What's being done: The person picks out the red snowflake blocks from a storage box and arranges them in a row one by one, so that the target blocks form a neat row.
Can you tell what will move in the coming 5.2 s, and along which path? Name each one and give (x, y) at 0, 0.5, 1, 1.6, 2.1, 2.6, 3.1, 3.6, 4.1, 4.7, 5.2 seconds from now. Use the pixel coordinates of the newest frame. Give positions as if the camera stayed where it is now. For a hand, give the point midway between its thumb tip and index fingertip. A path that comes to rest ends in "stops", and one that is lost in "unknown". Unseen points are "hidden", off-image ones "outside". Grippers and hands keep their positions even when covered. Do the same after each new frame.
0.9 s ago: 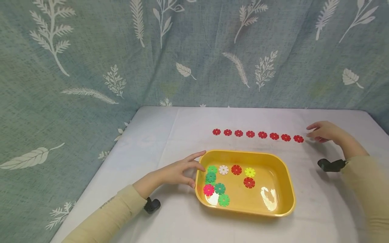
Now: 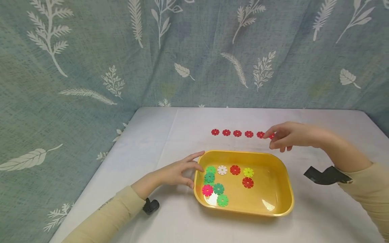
red snowflake block: (247, 182) (247, 182) (247, 182) (237, 181) (232, 182) (230, 183) (230, 185) (230, 175) (238, 152) (268, 132) (299, 121)
right hand: (258, 144) (236, 168) (234, 186) (231, 186) (225, 183) (223, 184) (222, 185) (221, 175) (229, 154) (258, 134) (288, 122)

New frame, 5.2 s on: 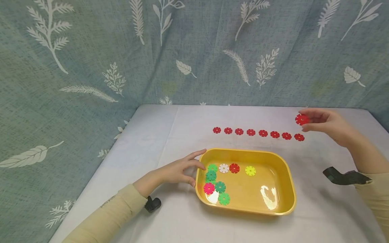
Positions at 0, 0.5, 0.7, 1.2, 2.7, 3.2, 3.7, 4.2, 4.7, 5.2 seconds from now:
red snowflake block: (302, 119) (316, 123) (318, 126) (317, 131) (310, 138) stops
right hand: (291, 121) (305, 123) (307, 125) (306, 131) (302, 140) (305, 140) (307, 141) (308, 138) (284, 126) (248, 142)

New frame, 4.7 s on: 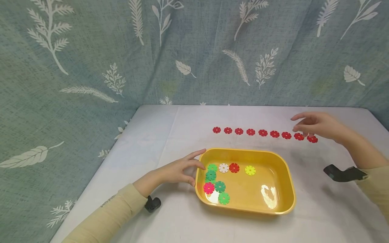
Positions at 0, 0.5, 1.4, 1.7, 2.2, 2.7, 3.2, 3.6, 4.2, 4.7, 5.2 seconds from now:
red snowflake block: (234, 167) (234, 167) (234, 167) (234, 170) (231, 173) (233, 178) (228, 180) (229, 183) (230, 187) (229, 184) (230, 162)
right hand: (284, 126) (248, 142) (225, 173) (226, 175) (224, 175) (224, 180) (222, 181) (222, 183) (224, 185) (220, 183) (223, 162)

